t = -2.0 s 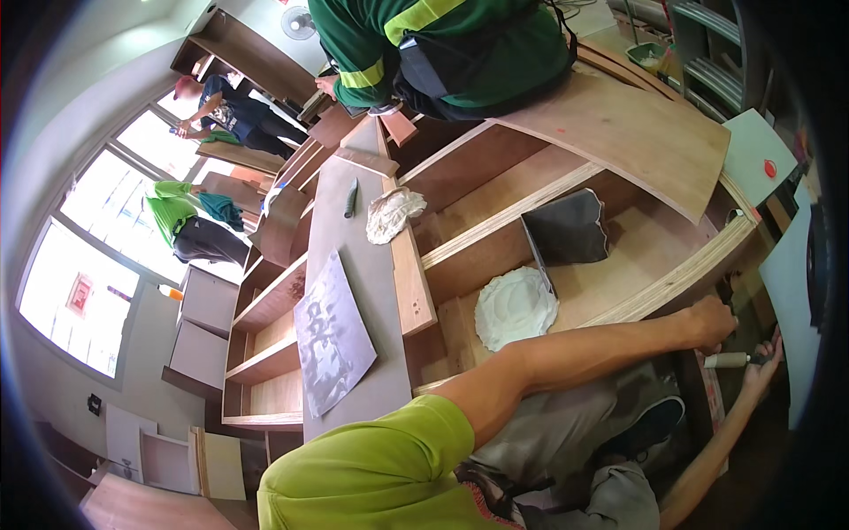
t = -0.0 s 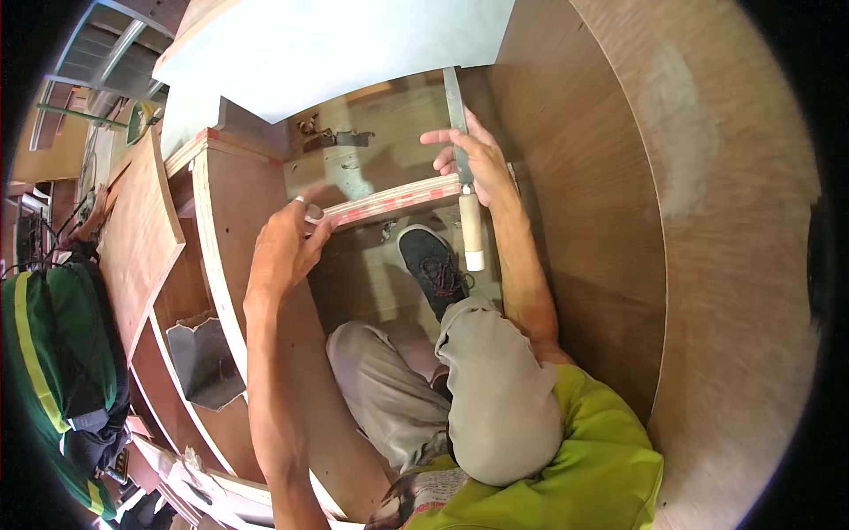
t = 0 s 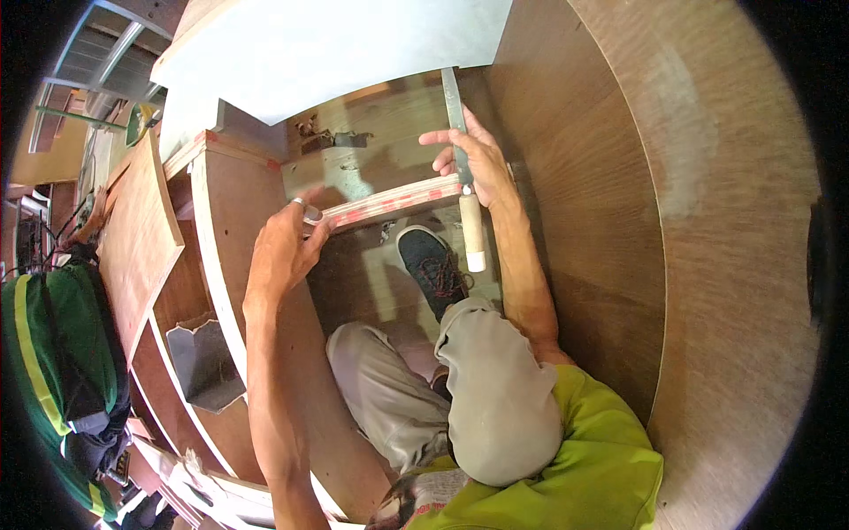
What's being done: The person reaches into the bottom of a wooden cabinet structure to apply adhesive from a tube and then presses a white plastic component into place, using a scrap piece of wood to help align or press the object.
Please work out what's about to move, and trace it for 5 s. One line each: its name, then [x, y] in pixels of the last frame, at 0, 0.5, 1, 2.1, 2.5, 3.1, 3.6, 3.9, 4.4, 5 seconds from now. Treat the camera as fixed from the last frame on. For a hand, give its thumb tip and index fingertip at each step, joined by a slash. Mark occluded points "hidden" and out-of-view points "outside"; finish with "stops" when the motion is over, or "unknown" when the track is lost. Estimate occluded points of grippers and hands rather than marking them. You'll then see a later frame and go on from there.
flat metal file with wooden handle: [463, 170] [480, 165] [478, 155] [507, 124] [510, 119] [510, 116] [514, 121] [507, 117] [515, 112] [528, 121]
left hand: [330, 219]/[322, 188] [449, 100]/[444, 106] [458, 100]/[455, 101] [485, 97]/[500, 98] [489, 97]/[500, 95] [489, 97]/[498, 92] [489, 92]/[501, 90] [489, 96]/[507, 95] [481, 87]/[518, 105] [510, 85]/[521, 96]
right hand: [453, 129]/[451, 105] [470, 125]/[460, 104] [464, 155]/[479, 121] [511, 140]/[508, 112] [511, 130]/[508, 104] [509, 125]/[505, 101] [510, 123]/[507, 100] [510, 127]/[506, 103] [512, 128]/[507, 102] [520, 119]/[522, 115]

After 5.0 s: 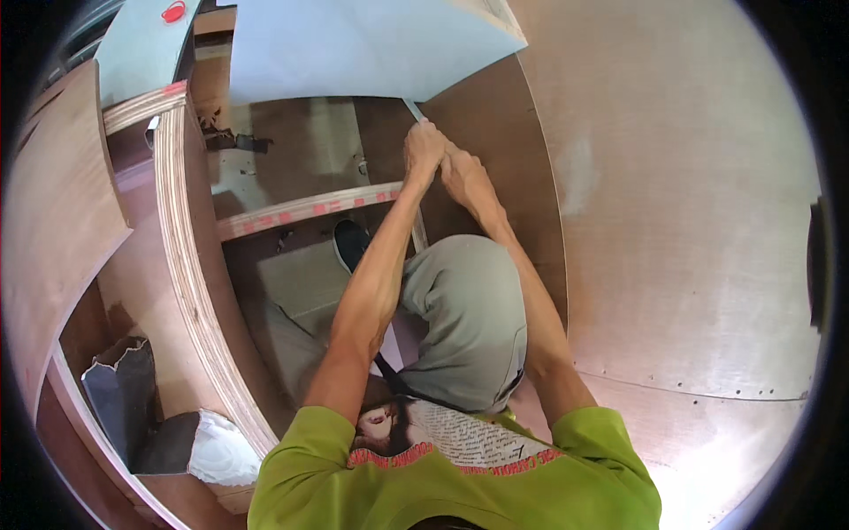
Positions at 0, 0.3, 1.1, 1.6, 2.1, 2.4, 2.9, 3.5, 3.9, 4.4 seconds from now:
flat metal file with wooden handle: [439, 148] [435, 141] [425, 132] [412, 133] [417, 130] [433, 140] [406, 159] [400, 168] [402, 161] [392, 142]
left hand: [428, 119]/[429, 128] [422, 118]/[420, 126] [426, 106]/[425, 118] [418, 108]/[419, 115] [417, 105]/[420, 119] [418, 109]/[423, 125] [361, 117]/[368, 125] [387, 104]/[383, 92] [364, 117]/[361, 104] [290, 157]/[289, 145]
right hand: [442, 148]/[439, 144] [438, 147]/[433, 140] [439, 136]/[440, 140] [434, 135]/[430, 126] [432, 134]/[429, 126] [438, 146]/[434, 126] [394, 142]/[400, 121] [395, 173]/[398, 154] [398, 161]/[400, 139] [386, 135]/[392, 113]

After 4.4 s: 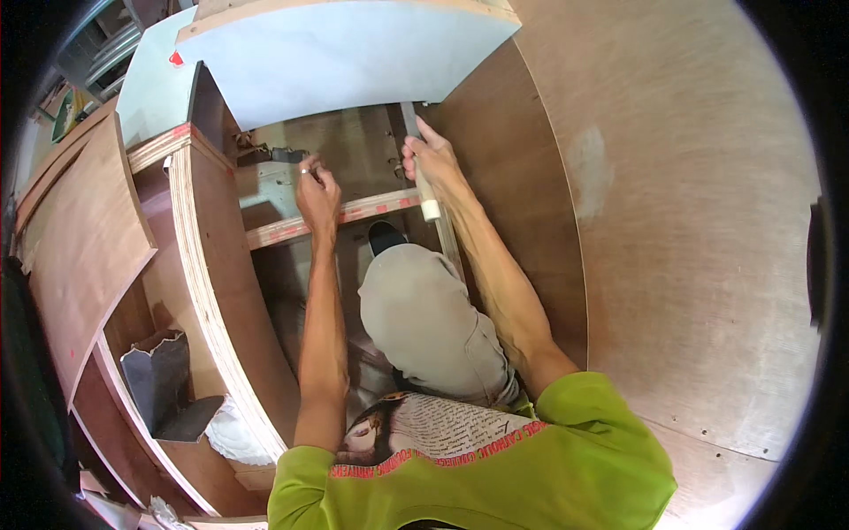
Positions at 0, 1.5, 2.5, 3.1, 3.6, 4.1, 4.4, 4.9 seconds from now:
flat metal file with wooden handle: [418, 148] [411, 182] [410, 182] [408, 183] [412, 180] [411, 182] [413, 182] [411, 163]
left hand: [318, 169]/[317, 157] [402, 103]/[400, 106] [391, 108]/[393, 108] [388, 104]/[387, 107] [346, 117]/[349, 106] [349, 108]/[349, 111] [349, 108]/[350, 111] [320, 153]/[320, 148]
right hand: [409, 142]/[416, 119] [406, 189]/[411, 166] [406, 188]/[410, 168] [407, 189]/[413, 168] [407, 188]/[413, 167] [406, 187]/[414, 168] [408, 187]/[414, 168] [410, 170]/[415, 148]

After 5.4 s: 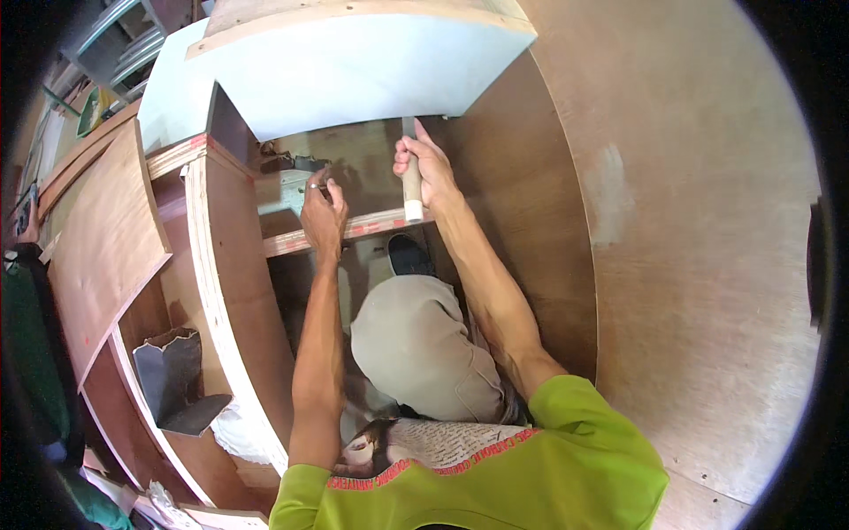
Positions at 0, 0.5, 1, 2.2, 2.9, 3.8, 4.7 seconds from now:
flat metal file with wooden handle: [410, 142] [403, 147] [386, 144] [408, 176] [420, 166] stops
left hand: [328, 182]/[321, 172] [328, 182]/[319, 174] [332, 181]/[323, 173] [385, 126]/[376, 113] [398, 118]/[397, 120] [389, 117]/[397, 114] [390, 118]/[396, 117]
right hand: [405, 140]/[414, 120] [397, 146]/[407, 125] [377, 140]/[388, 124] [409, 180]/[423, 156] [416, 169]/[429, 146] [415, 173]/[422, 151] [414, 173]/[423, 151]

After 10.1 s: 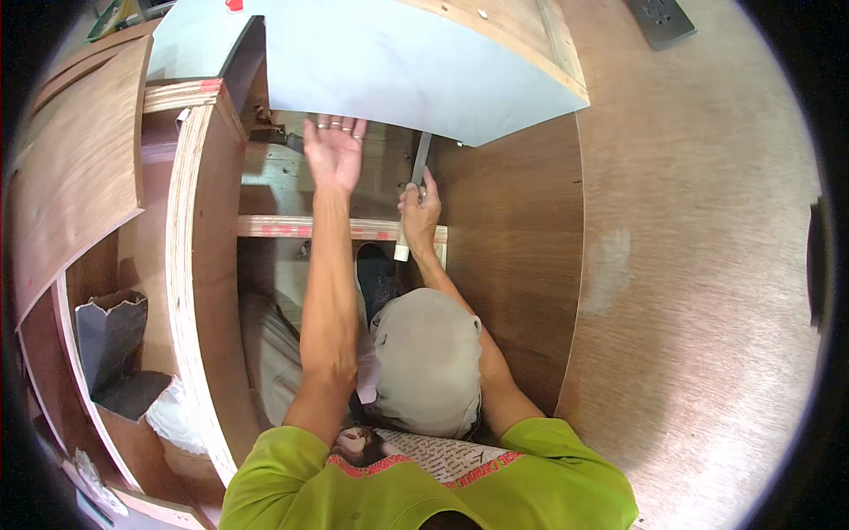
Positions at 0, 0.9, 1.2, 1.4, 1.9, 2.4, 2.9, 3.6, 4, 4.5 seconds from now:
flat metal file with wooden handle: [417, 179] [422, 177] [422, 179] [428, 178] stops
left hand: [307, 115]/[335, 100] [273, 123]/[287, 105] [275, 125]/[280, 110] [280, 112]/[283, 100] [291, 108]/[297, 108] [281, 111]/[292, 105] [293, 112]/[300, 104] [313, 109]/[317, 109] [319, 112]/[325, 107] [323, 109]/[339, 91]

